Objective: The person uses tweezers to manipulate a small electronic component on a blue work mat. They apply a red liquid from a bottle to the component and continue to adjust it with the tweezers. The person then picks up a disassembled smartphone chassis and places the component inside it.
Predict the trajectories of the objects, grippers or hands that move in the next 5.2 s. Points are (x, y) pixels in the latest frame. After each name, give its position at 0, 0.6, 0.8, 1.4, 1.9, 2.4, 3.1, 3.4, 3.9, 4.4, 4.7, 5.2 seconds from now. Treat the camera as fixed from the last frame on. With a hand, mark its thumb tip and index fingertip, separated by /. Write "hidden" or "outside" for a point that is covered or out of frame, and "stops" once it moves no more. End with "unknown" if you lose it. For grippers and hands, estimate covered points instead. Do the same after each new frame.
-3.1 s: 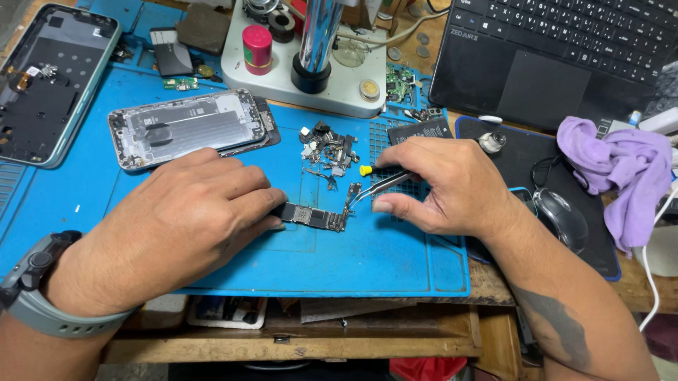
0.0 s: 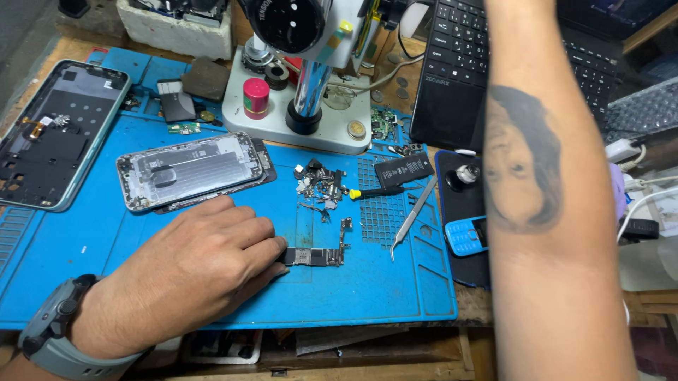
red bottle with white nozzle: hidden (537, 136) (504, 161) (504, 161) (475, 119) (390, 188) (384, 202) (384, 202) (384, 204) (383, 205) (418, 166) (523, 138)
left hand: (280, 275)/(263, 264) (272, 274)/(264, 256) (274, 274)/(267, 258) (274, 274)/(262, 260) (275, 273)/(265, 256) (272, 277)/(266, 255) (272, 286)/(266, 260) stops
right hand: (494, 2)/(504, 2) (586, 113)/(595, 119) (542, 134)/(550, 142) (494, 166)/(532, 136) (453, 139)/(488, 106) (375, 211)/(368, 193) (361, 221)/(345, 226) (362, 222)/(343, 228) (360, 228)/(339, 232) (358, 227)/(336, 229) (412, 171)/(420, 149) (517, 147)/(539, 118)

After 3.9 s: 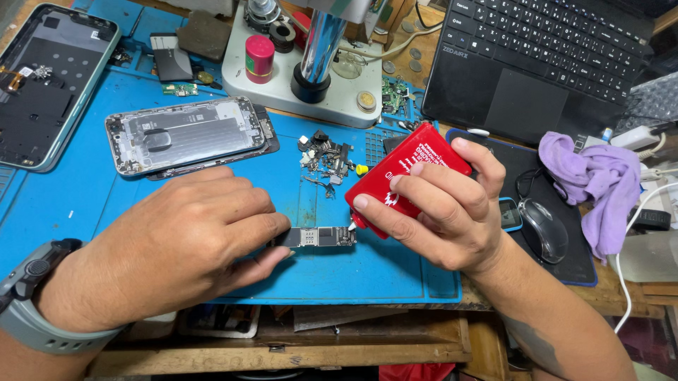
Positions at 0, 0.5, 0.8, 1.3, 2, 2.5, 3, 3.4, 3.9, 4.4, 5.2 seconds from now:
phone logic board: (321, 236) (324, 237) (324, 240) (323, 243) (318, 241) (316, 242) (311, 237) (305, 234) (296, 228) stops
curved metal tweezers: (430, 189) (430, 189) (430, 189) (430, 189) (430, 189) (430, 189) (408, 200) (366, 187) (363, 199) (356, 205) (352, 209)
red bottle with white nozzle: (406, 178) (405, 178) (446, 138) (551, 116) (540, 134) (529, 136) stops
left hand: (282, 262)/(275, 231) (280, 262)/(276, 233) (283, 261)/(279, 235) (283, 259)/(275, 241) (277, 258)/(268, 239) (280, 258)/(278, 235) (288, 260)/(278, 238) (285, 258)/(274, 234) (272, 252)/(261, 228) (268, 252)/(256, 230) (267, 255)/(250, 234)
right hand: (374, 203)/(354, 205) (373, 202)/(351, 203) (435, 144)/(450, 118) (543, 126)/(571, 96) (546, 131)/(564, 93) (444, 221)/(428, 201) (414, 205)/(408, 192) (370, 194)/(369, 180) (368, 209)/(363, 191) (367, 214)/(363, 198) (364, 219)/(358, 204)

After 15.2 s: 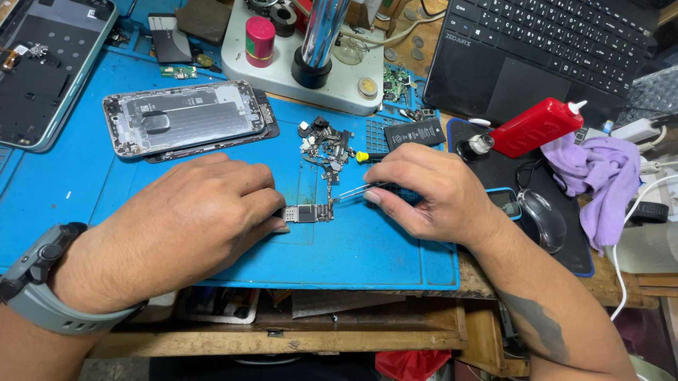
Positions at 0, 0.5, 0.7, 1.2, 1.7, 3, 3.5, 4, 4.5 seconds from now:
phone logic board: (304, 214) (305, 215) (305, 215) (306, 217) (314, 223) (317, 220) (314, 212) (320, 219) (324, 221)
curved metal tweezers: (367, 188) (367, 191) (366, 193) (367, 193) (386, 225) (380, 247) (382, 224) (394, 219) (397, 224)
left hand: (276, 236)/(265, 217) (279, 236)/(265, 219) (279, 237)/(271, 218) (279, 237)/(269, 217) (278, 232)/(272, 221) (279, 230)/(269, 224) (275, 220)/(290, 193) (288, 232)/(286, 198) (289, 233)/(282, 200)
right hand: (369, 197)/(371, 178) (367, 201)/(368, 182) (366, 203)/(369, 183) (365, 204)/(371, 181) (365, 254)/(377, 200) (350, 235)/(350, 207) (359, 210)/(356, 192) (364, 211)/(362, 188) (368, 214)/(367, 191)

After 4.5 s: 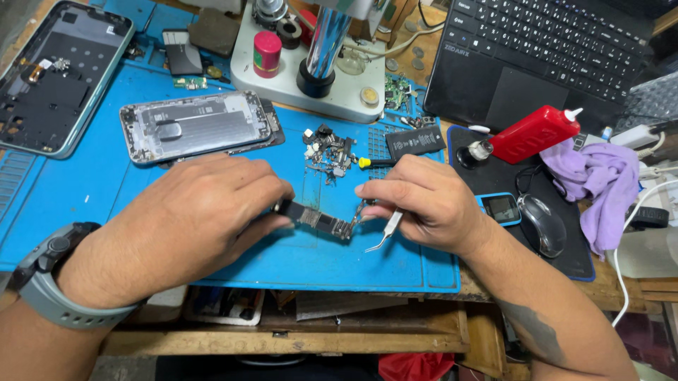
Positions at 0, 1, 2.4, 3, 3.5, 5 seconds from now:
phone logic board: (320, 221) (352, 174) (315, 215) (321, 215) (327, 200) (319, 209)
curved metal tweezers: (392, 224) (418, 216) (371, 238) (373, 240) (382, 231) (401, 231)
left hand: (286, 232)/(279, 200) (337, 177)/(379, 126) (292, 235)/(275, 213) (300, 246)/(287, 207) (297, 264)/(314, 185) (281, 223)/(264, 214)
right hand: (364, 215)/(362, 192) (374, 205)/(396, 158) (344, 235)/(353, 206) (347, 227)/(353, 200) (352, 215)/(361, 188) (370, 212)/(372, 192)

